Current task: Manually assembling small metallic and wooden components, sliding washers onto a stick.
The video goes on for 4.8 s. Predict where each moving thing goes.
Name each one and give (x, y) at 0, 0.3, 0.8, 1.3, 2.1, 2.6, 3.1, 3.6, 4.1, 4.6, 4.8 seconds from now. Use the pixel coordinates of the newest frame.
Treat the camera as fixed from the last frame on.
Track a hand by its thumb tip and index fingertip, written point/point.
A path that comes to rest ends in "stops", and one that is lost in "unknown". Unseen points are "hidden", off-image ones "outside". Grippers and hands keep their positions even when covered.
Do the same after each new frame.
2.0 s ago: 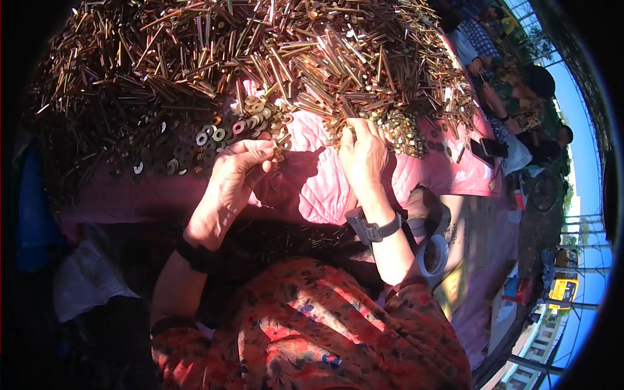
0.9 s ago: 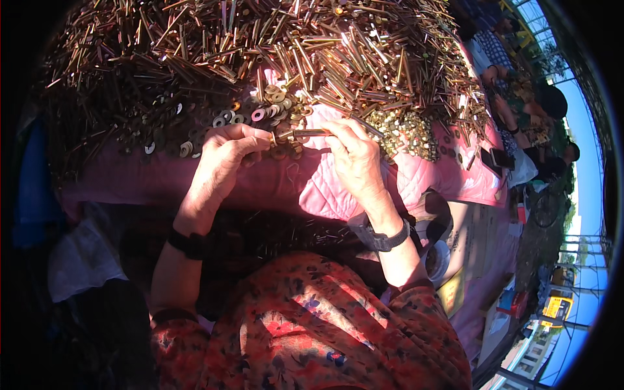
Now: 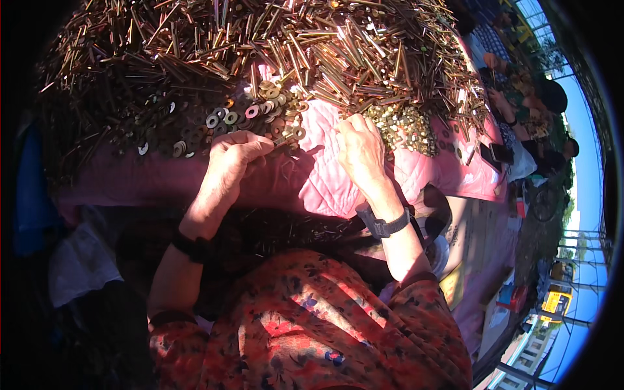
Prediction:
brass-colored bolt: (273, 145) (274, 149) (269, 156) (278, 159) (275, 162) (276, 217) hidden hidden hidden hidden hidden
metal sleeve tube: (281, 142) (280, 147) (266, 157) (280, 158) (276, 162) (273, 215) hidden hidden hidden hidden hidden
small brass nut: hidden (302, 142) (299, 143) (299, 154) (293, 158) (296, 236) hidden hidden hidden hidden hidden
brass-colored bolt: hidden hidden hidden hidden hidden hidden hidden (206, 113) (284, 132) stops
flat metal washer: hidden hidden hidden hidden hidden hidden hidden hidden (300, 121) (277, 141) (277, 142)
left hand: (267, 144)/(268, 148) (266, 146)/(266, 151) (260, 150)/(261, 154) (271, 156)/(272, 160) (269, 155)/(269, 162) (274, 171)/(276, 168) (203, 105)/(210, 95) (213, 116)/(211, 111) (271, 138)/(272, 149) stops
right hand: (342, 134)/(340, 127) (309, 142)/(301, 135) (303, 145)/(299, 133) (298, 148)/(295, 136) (295, 157)/(302, 117) (300, 147)/(301, 126) (310, 143)/(310, 132) (298, 137)/(300, 127) (307, 127)/(305, 118) (360, 122)/(365, 105) (362, 122)/(367, 111)

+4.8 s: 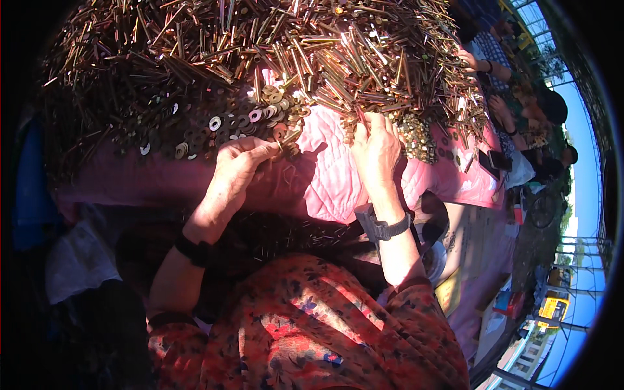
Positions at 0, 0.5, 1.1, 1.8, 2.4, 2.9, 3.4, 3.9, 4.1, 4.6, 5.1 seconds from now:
brass-colored bolt: (287, 140) (285, 145) (285, 156) (276, 150) (268, 159) (274, 155) (269, 161) (271, 161) (267, 167) (267, 167) (279, 240)
metal sleeve tube: (362, 118) (326, 132) (298, 151) (280, 149) (266, 160) (274, 155) (269, 161) (272, 161) (265, 167) (266, 167) (279, 240)
small brass nut: hidden hidden hidden (326, 138) (298, 149) (294, 152) (285, 157) (292, 159) (291, 163) (289, 166) hidden
left hand: (274, 145)/(274, 153) (266, 148)/(269, 154) (264, 140)/(272, 142) (263, 151)/(263, 158) (255, 154)/(257, 158) (260, 153)/(261, 158) (256, 158)/(257, 161) (258, 157)/(262, 161) (251, 162)/(256, 167) (251, 162)/(257, 166) (237, 140)/(234, 131)
right hand: (363, 129)/(368, 117) (333, 130)/(336, 116) (301, 151)/(302, 135) (330, 143)/(332, 138) (300, 154)/(296, 143) (292, 160)/(290, 153) (289, 157)/(291, 159) (288, 162)/(299, 148) (283, 169)/(290, 167) (278, 175)/(291, 161) (303, 129)/(312, 129)

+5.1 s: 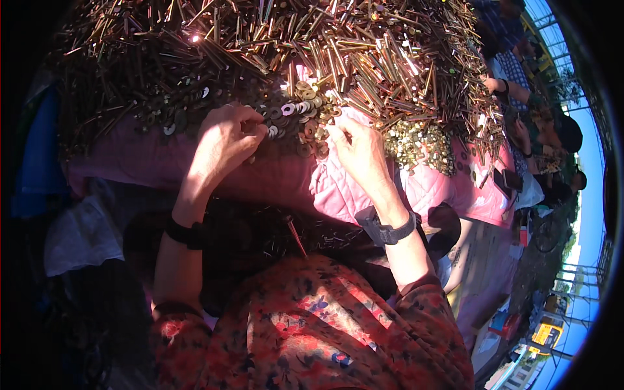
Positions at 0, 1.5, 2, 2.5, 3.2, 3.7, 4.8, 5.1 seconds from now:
brass-colored bolt: hidden (202, 72) (307, 131) (299, 125) (294, 132) (296, 139) (293, 136) (291, 138)
flat metal washer: hidden hidden (327, 122) (289, 133) (286, 134) hidden hidden hidden
metal sleeve tube: hidden hidden hidden hidden (321, 128) (323, 138) (296, 135) (291, 138)
left hand: (264, 132)/(261, 123) (207, 78)/(198, 73) (286, 132)/(287, 132) (285, 133)/(283, 139) (284, 140)/(280, 138) (285, 147)/(284, 142) (273, 136)/(281, 133) (273, 135)/(282, 135)
right hand: (330, 129)/(338, 130) (331, 121)/(333, 122) (331, 127)/(332, 120) (357, 119)/(364, 112) (343, 135)/(338, 125) (341, 145)/(336, 132) (335, 121)/(334, 101) (338, 126)/(321, 130)

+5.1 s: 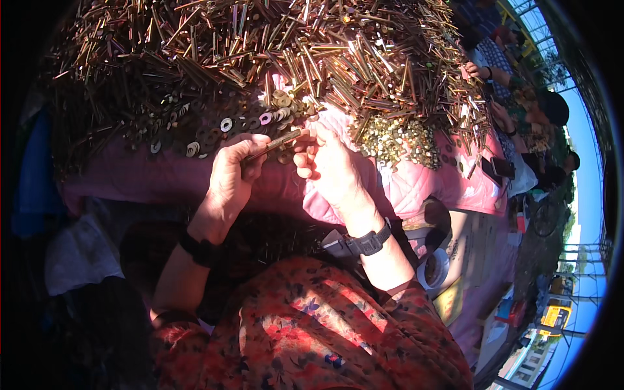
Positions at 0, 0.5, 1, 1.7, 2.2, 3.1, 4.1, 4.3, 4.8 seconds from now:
brass-colored bolt: (273, 145) (299, 158) (319, 148) (317, 151) (315, 166) (334, 210) (304, 185) (302, 182) (298, 215)
metal sleeve tube: (273, 145) (299, 158) (319, 148) (317, 151) (310, 166) (334, 209) (304, 186) (303, 183) (298, 215)
left hand: (255, 144)/(264, 143) (274, 138)/(294, 137) (311, 145)/(305, 159) (308, 151)/(307, 160) (301, 163)/(293, 173) (324, 206)/(311, 219) (297, 179)/(289, 191) (293, 177)/(287, 189) (289, 204)/(285, 208)
right hand: (316, 130)/(301, 136) (295, 155)/(293, 155) (346, 158)/(337, 156) (350, 148)/(343, 139) (333, 165)/(330, 160) (360, 208)/(350, 205) (318, 181)/(316, 176) (311, 177)/(314, 176) (310, 189)/(308, 203)

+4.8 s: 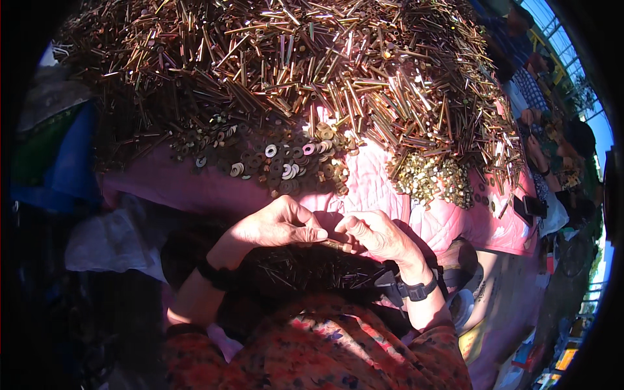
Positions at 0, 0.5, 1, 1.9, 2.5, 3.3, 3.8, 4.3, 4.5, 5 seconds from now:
brass-colored bolt: hidden hidden hidden (281, 143) (329, 169) (334, 167) (330, 166) (329, 196) (342, 182) (331, 161)
metal sleeve tube: hidden hidden hidden hidden hidden (393, 166) (359, 175) (329, 196) (343, 181) (332, 161)
left hand: (324, 231)/(321, 235) (271, 129)/(250, 122) (263, 140)/(246, 132) (282, 159)/(296, 152) (318, 173)/(324, 188) (322, 168)/(324, 169) (313, 167)/(314, 171) (324, 170)/(331, 184) (334, 176)/(333, 186) (318, 163)/(312, 169)
right hand: (346, 220)/(343, 233) (350, 200)/(354, 197) (352, 200)/(352, 198) (326, 141)/(328, 144) (344, 165)/(344, 159) (397, 183)/(402, 171) (377, 186)/(373, 177) (353, 196)/(351, 190) (361, 156)/(360, 162) (352, 150)/(354, 141)

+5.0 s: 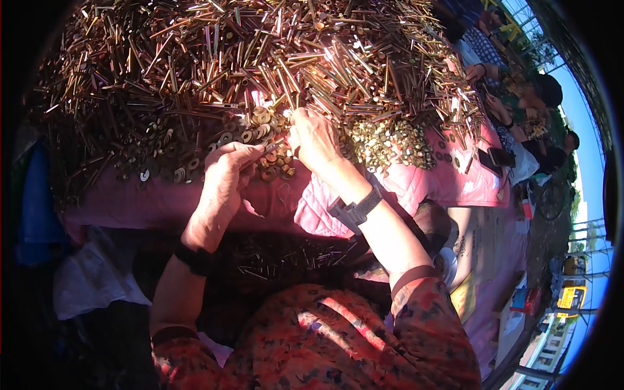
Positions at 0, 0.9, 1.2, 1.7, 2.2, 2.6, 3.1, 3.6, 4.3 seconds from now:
brass-colored bolt: (270, 144) (273, 164) (271, 167) (278, 172) (275, 176) (276, 182) (271, 241) hidden hidden
metal sleeve tube: (272, 143) (269, 165) (267, 169) (279, 171) (276, 176) (277, 182) (271, 241) hidden hidden
small brass nut: hidden (297, 146) (296, 154) (291, 168) (291, 174) (292, 181) (291, 260) hidden hidden
brass-colored bolt: hidden hidden hidden hidden hidden hidden hidden (189, 132) (279, 151)
left hand: (257, 150)/(252, 157) (266, 159)/(263, 165) (267, 161)/(261, 167) (271, 167)/(265, 174) (267, 171)/(263, 175) (266, 175)/(262, 180) (267, 178)/(258, 179) (197, 142)/(190, 130) (265, 157)/(265, 172)
right hand: (295, 128)/(295, 118) (308, 153)/(306, 142) (302, 159)/(298, 148) (299, 159)/(294, 168) (287, 172)/(292, 176) (289, 175)/(296, 182) (298, 153)/(306, 157) (301, 126)/(303, 128) (280, 160)/(277, 145)

